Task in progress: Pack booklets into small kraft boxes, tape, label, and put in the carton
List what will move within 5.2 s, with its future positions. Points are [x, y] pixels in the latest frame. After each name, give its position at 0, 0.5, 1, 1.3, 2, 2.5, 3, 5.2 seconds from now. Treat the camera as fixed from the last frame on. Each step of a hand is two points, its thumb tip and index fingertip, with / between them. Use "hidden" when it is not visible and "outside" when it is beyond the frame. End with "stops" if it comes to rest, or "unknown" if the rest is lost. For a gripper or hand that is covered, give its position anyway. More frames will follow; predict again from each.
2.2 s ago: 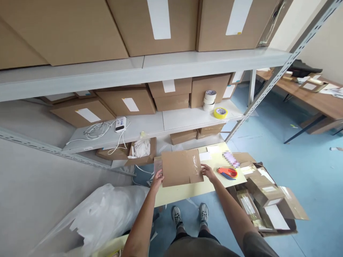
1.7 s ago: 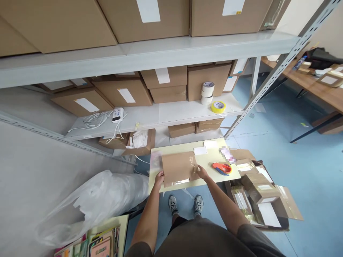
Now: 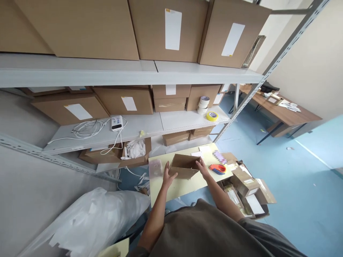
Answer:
small kraft cardboard box: [184, 166] [185, 169] [186, 168] [185, 167] [186, 169] [185, 168] [185, 168] [183, 174]
left hand: [178, 172]/[169, 161] [179, 176]/[172, 164] [179, 173]/[176, 164] [179, 171]/[176, 164] [178, 169]/[168, 159] [179, 169]/[176, 164] [177, 164]/[172, 162] [178, 172]/[172, 170]
right hand: [196, 161]/[198, 155] [196, 165]/[195, 162] unknown

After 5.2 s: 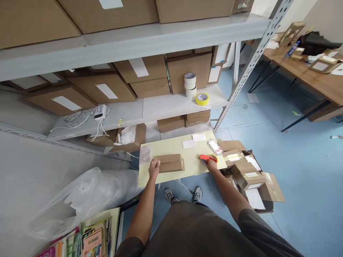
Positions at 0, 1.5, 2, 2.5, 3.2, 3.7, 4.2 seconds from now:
small kraft cardboard box: [169, 163] [178, 161] [176, 162] [173, 163] [177, 163] stops
orange and blue tape dispenser: [208, 158] [189, 160] [181, 161] [180, 162] [175, 163] [172, 161] [173, 161]
left hand: [159, 161]/[156, 159] [167, 158]/[163, 154] [167, 159]/[161, 155] [171, 163]/[173, 159] [159, 162]/[160, 164] [161, 162]/[162, 164] [163, 164]/[162, 160]
right hand: [207, 164]/[207, 162] [190, 163]/[192, 161] [181, 163]/[182, 160] [179, 165]/[180, 161] [175, 166]/[178, 164] [170, 164]/[175, 162] [170, 164]/[175, 162]

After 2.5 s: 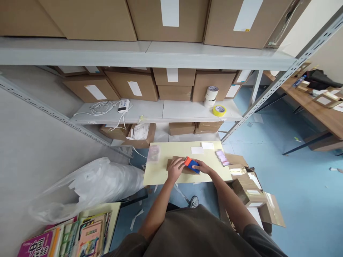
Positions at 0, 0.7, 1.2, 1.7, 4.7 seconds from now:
orange and blue tape dispenser: [192, 165] [186, 165] [184, 163] [185, 164] [215, 169]
left hand: [184, 164]/[185, 161] [170, 161]/[170, 164] [171, 162]/[171, 164] [171, 165]/[171, 161] [183, 162]/[177, 157]
right hand: [192, 167]/[191, 164] [187, 168]/[188, 167] [181, 166]/[186, 165] [182, 165]/[186, 164] [193, 163]/[197, 159]

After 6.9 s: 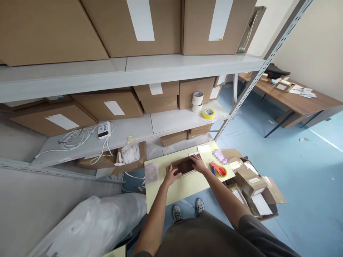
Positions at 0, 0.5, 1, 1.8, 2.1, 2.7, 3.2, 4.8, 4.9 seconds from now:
left hand: [181, 173]/[178, 171] [183, 174]/[178, 171] [185, 176]/[182, 175] [184, 173]/[182, 175] [186, 176]/[182, 176] [186, 181]/[183, 174] [186, 180]/[184, 173] [146, 182]/[147, 179] [146, 181]/[146, 178]
right hand: [194, 165]/[189, 157] [191, 158]/[189, 152] [187, 153]/[189, 155] [198, 171]/[194, 167] [201, 171]/[194, 168] [198, 167]/[193, 158] [193, 162]/[190, 157] [154, 175]/[155, 170] [157, 173]/[158, 169]

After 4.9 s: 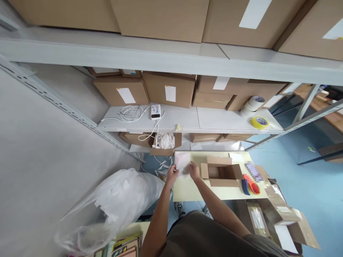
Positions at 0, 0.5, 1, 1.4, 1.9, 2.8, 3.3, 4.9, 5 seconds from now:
small kraft cardboard box: [221, 172] [221, 172] [221, 172] [220, 171] [221, 170] [210, 169] [210, 173] [220, 174] [220, 174]
pale pink wrapped booklet: [183, 163] [216, 165] [222, 166] [224, 174] [224, 174] hidden hidden hidden hidden
left hand: [179, 169]/[179, 167] [212, 168]/[210, 163] [227, 175]/[225, 177] [206, 178]/[199, 172] [218, 185]/[215, 176] [206, 178]/[204, 160] [204, 180]/[207, 171] [217, 181]/[217, 172] [218, 181]/[217, 172]
right hand: [189, 166]/[189, 162] [222, 170]/[220, 163] [232, 165]/[227, 158] [236, 168]/[233, 161] [242, 177]/[241, 170] [222, 178]/[224, 166] [222, 181]/[220, 172] [244, 186]/[244, 182] [246, 186]/[245, 181]

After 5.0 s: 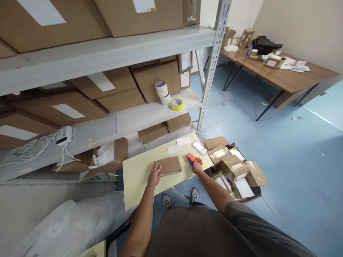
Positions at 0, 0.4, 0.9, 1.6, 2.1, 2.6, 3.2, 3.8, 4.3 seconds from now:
orange and blue tape dispenser: [193, 160] [175, 159] [168, 169] [172, 169] [173, 166] [180, 164] [174, 163] stops
left hand: [161, 175]/[161, 166] [163, 175]/[162, 166] [158, 167]/[159, 164] [164, 166]/[166, 163] [163, 162]/[164, 163] [141, 168]/[143, 169] [135, 170]/[137, 170] [143, 172]/[143, 174] unknown
right hand: [192, 166]/[193, 161] [176, 166]/[177, 160] [167, 175]/[167, 169] [172, 177]/[172, 172] [170, 169]/[174, 169] [176, 167]/[184, 164] [170, 166]/[178, 164] stops

